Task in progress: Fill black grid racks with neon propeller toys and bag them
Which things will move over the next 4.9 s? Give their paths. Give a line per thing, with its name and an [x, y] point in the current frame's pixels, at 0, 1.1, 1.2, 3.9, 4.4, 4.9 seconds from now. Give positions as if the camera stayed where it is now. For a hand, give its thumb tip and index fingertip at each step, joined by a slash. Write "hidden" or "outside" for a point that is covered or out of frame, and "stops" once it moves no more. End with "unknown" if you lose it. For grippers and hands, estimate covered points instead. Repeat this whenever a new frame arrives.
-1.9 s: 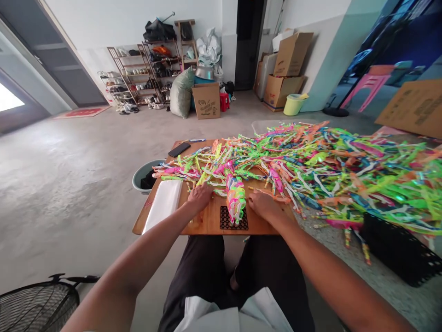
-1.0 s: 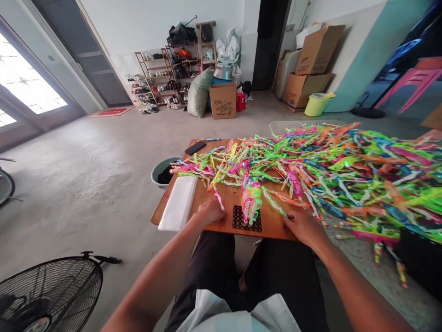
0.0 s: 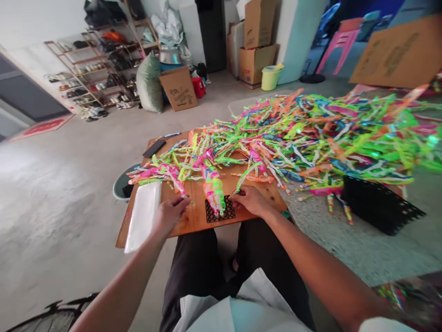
pink and white propeller toy: [178, 184] [205, 177] [209, 178] hidden hidden hidden
green propeller toy: [246, 175] [234, 176] [233, 177] hidden hidden hidden
yellow propeller toy: hidden hidden hidden [166, 175] [174, 167] [174, 176]
orange and white propeller toy: hidden hidden hidden [262, 174] [265, 175] [246, 173]
left hand: [188, 198]/[187, 201] [211, 197]/[211, 195] [211, 198]/[211, 196] [155, 166]/[161, 176] [186, 178]/[185, 183] [177, 192]/[180, 199]
right hand: [231, 196]/[234, 197] [228, 199]/[228, 200] [228, 199]/[227, 200] [260, 194]/[266, 199] [261, 193]/[267, 200] [242, 197]/[246, 199]

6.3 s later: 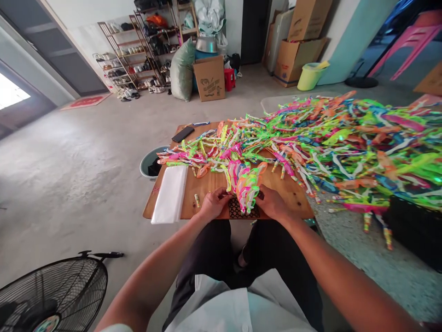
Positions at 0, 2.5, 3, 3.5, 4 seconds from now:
lime green propeller toy: hidden hidden [199, 177] [217, 177] [203, 181]
green and white propeller toy: hidden [277, 164] [274, 173] [275, 178] [280, 191]
left hand: [230, 196]/[230, 193] [217, 182]/[216, 184] [209, 190]/[202, 196] [213, 190]/[212, 193] [222, 198]/[219, 198]
right hand: [252, 196]/[254, 196] [270, 182]/[274, 191] [266, 191]/[271, 200] [259, 195]/[263, 201] [255, 201]/[254, 200]

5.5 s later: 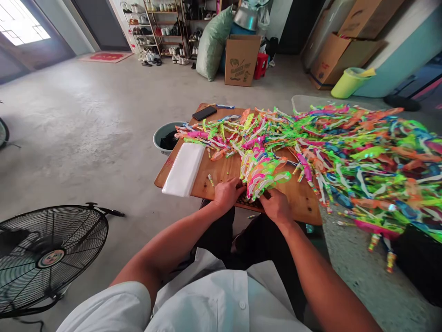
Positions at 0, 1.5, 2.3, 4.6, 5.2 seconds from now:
pink propeller toy: hidden hidden hidden [216, 153] [229, 170]
left hand: [245, 186]/[241, 185] [242, 184]/[242, 181] [245, 185]/[245, 183] [221, 172]/[214, 166] [233, 193]/[228, 186]
right hand: [258, 190]/[259, 193] [258, 191]/[258, 190] [258, 189]/[260, 193] [280, 169]/[277, 170] [298, 174]/[292, 173]

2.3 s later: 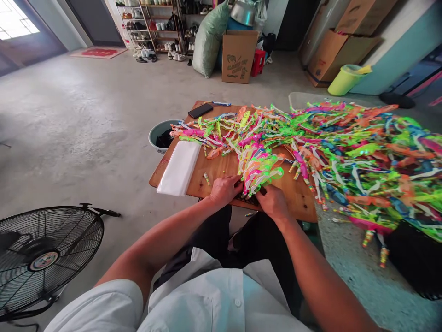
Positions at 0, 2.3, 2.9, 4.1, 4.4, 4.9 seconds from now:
pink propeller toy: hidden [212, 153] [225, 169] [228, 166] [232, 171] [228, 171]
green propeller toy: hidden hidden [277, 171] [277, 179] [282, 185] [281, 189]
left hand: [242, 184]/[241, 182] [217, 171]/[210, 166] [230, 192]/[224, 186] [239, 190]/[233, 186] [238, 192]/[236, 187] [238, 192]/[236, 189]
right hand: [255, 188]/[257, 192] [277, 168]/[274, 168] [295, 172]/[289, 171] [258, 197]/[260, 198] [257, 199]/[259, 202] [257, 202]/[260, 204]

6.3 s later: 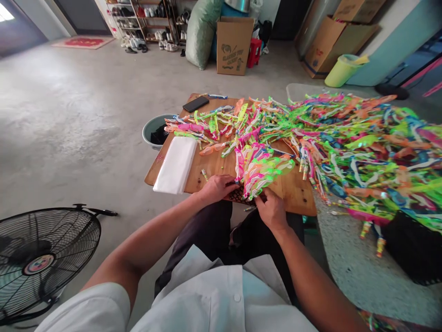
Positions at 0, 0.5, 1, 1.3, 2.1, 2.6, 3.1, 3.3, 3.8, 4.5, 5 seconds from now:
orange and white propeller toy: [214, 148] [214, 148] [214, 148] [214, 148] [214, 151] [214, 153] [211, 155] [210, 156] [205, 159] [217, 159] [226, 158]
blue and white propeller toy: [282, 152] [282, 152] [282, 152] [282, 152] [282, 152] [279, 167] [273, 181] [274, 180] [296, 177] [282, 179] [277, 177]
left hand: [238, 186]/[235, 187] [240, 183]/[236, 187] [243, 190]/[237, 192] [242, 187]/[237, 189] [218, 148]/[217, 148] [206, 151]/[207, 154] [219, 154]/[218, 156] [219, 154]/[221, 154] [211, 167]/[212, 164] [228, 185]/[221, 180] [233, 182]/[229, 179]
right hand: [256, 194]/[255, 195] [255, 195]/[256, 196] [255, 195]/[255, 195] [254, 191]/[252, 191] [260, 147]/[259, 153] [277, 181]/[280, 177] [275, 189]/[273, 192] [278, 188]/[275, 191] [279, 194]/[277, 201] [260, 191]/[259, 193] [255, 194]/[255, 195]

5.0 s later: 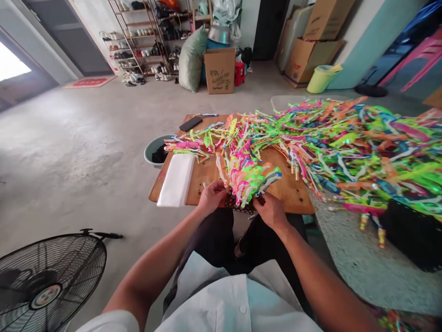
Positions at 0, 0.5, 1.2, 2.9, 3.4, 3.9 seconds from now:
green and white propeller toy: hidden hidden hidden [215, 181] [213, 163] [217, 167]
left hand: [230, 190]/[226, 188] [226, 189]/[225, 185] [229, 192]/[231, 189] [212, 166]/[218, 167] [199, 163]/[199, 165] [220, 191]/[216, 191]
right hand: [253, 199]/[253, 201] [253, 198]/[255, 201] [253, 198]/[255, 202] [255, 163]/[256, 164] [309, 185]/[305, 180] [277, 180]/[276, 183]

